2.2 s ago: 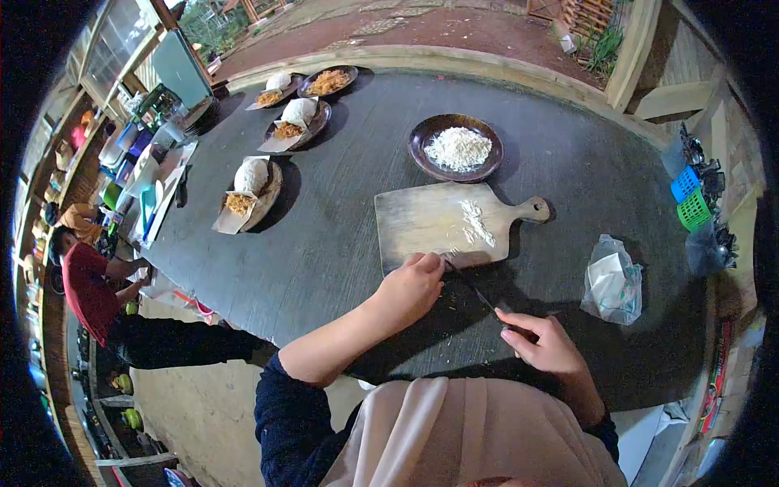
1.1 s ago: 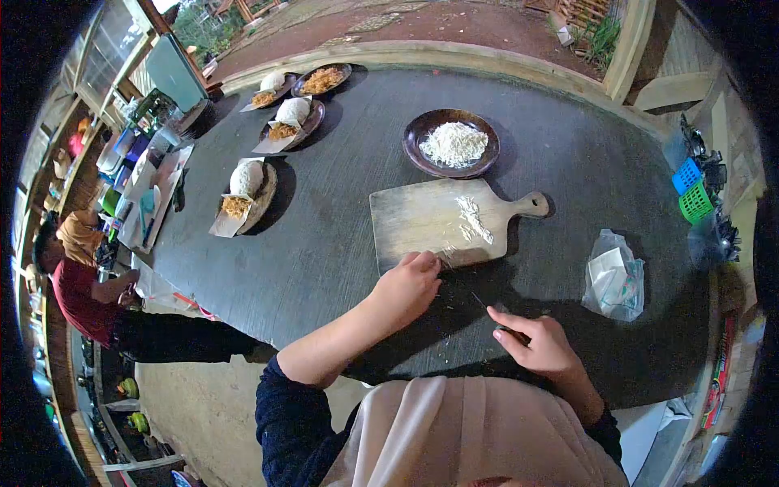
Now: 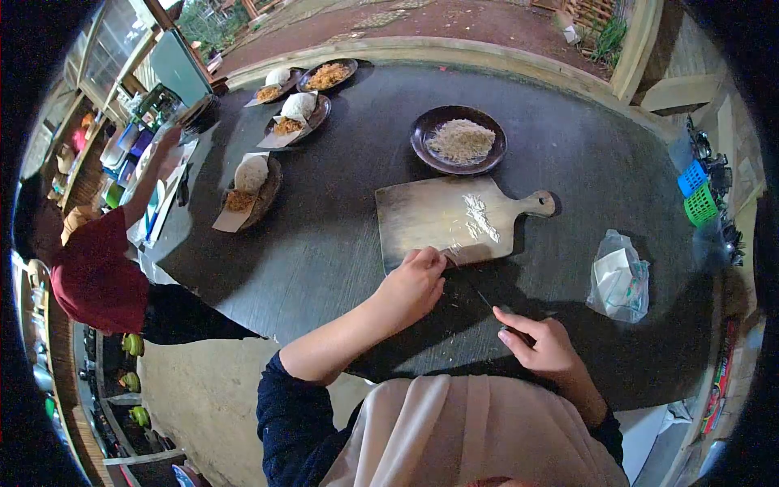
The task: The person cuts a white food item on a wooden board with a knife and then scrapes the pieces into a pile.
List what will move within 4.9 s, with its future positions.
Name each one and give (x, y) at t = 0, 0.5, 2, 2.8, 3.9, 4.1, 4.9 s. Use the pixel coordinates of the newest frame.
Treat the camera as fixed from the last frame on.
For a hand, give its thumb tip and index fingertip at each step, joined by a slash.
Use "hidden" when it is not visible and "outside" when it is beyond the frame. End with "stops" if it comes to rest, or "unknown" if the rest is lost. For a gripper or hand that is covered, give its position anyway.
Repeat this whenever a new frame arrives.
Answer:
left hand: (439, 284)/(445, 261) (440, 285)/(444, 262) (440, 292)/(441, 266) (441, 290)/(442, 264) (430, 291)/(434, 274) (437, 288)/(434, 278) (438, 285)/(442, 266)

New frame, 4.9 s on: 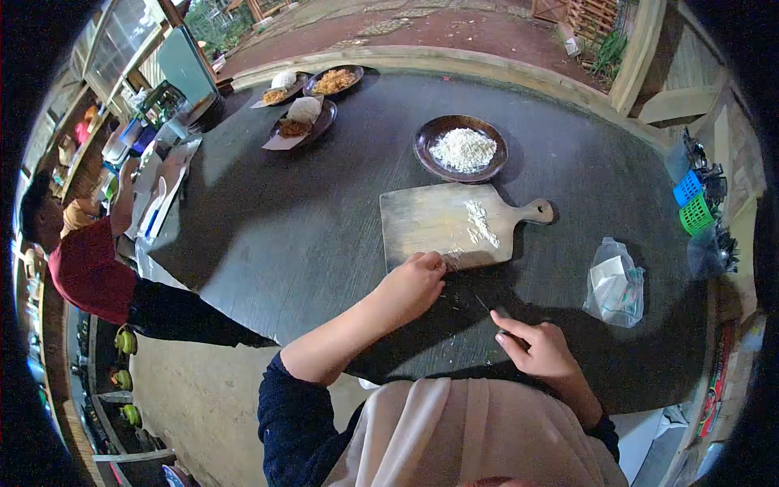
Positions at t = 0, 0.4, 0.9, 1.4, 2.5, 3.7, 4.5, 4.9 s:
dark-handled kitchen knife: (484, 306) (486, 305) (486, 308) (482, 304) (485, 307) (493, 290) (493, 280) (494, 281)
left hand: (439, 288)/(443, 270) (439, 290)/(442, 276) (441, 291)/(441, 272) (444, 292)/(443, 270) (442, 289)/(441, 272) (445, 270)/(451, 254) (432, 272)/(453, 251) (433, 274)/(453, 250)
right hand: (499, 338)/(494, 315) (497, 336)/(492, 312) (502, 338)/(496, 316) (496, 337)/(491, 313) (501, 339)/(496, 316) (514, 329)/(507, 302) (522, 309)/(509, 285) (521, 305)/(508, 283)

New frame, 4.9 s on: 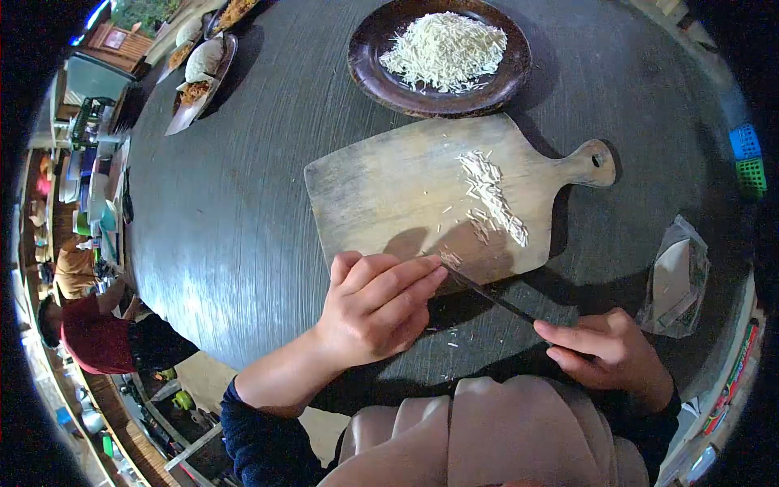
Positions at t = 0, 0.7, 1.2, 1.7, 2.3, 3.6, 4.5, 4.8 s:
dark-handled kitchen knife: (515, 310) (516, 310) (514, 306) (518, 305) (520, 303) (525, 294) (530, 291) (535, 281)
left hand: (411, 301)/(440, 271) (406, 303)/(436, 272) (410, 298)/(443, 265) (412, 298)/(444, 264) (410, 299)/(447, 263) (415, 293)/(453, 252) (417, 300)/(456, 243) (418, 297)/(449, 237)
right hand: (552, 354)/(537, 326) (553, 353)/(540, 326) (553, 349)/(540, 319) (556, 350)/(541, 319) (559, 348)/(546, 317) (561, 344)/(547, 310) (563, 342)/(551, 308) (572, 333)/(560, 303)

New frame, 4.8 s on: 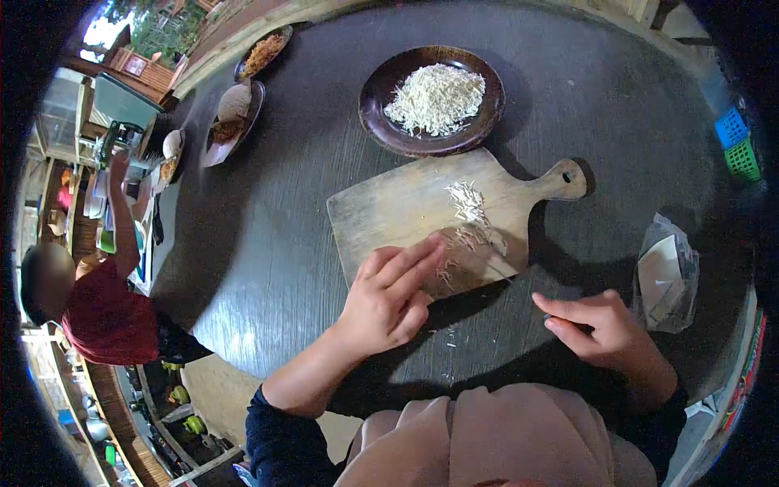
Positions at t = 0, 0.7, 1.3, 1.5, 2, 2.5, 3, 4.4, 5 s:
dark-handled kitchen knife: (514, 281) (520, 267) (519, 260) (523, 254) (519, 262) (484, 294) (482, 300) (499, 298) (497, 336)
left hand: (418, 301)/(441, 250) (416, 324)/(426, 305) (413, 327)/(429, 304) (412, 328)/(425, 302) (415, 324)/(428, 304) (405, 319)/(412, 305) (397, 307)/(401, 292) (432, 305)/(437, 297) (438, 314)/(441, 291)
right hand: (552, 324)/(537, 298) (553, 311)/(542, 282) (553, 307)/(542, 283) (557, 300)/(548, 277) (545, 307)/(536, 276) (520, 334)/(505, 303) (512, 338)/(498, 303) (510, 336)/(508, 296) (519, 376)/(510, 340)

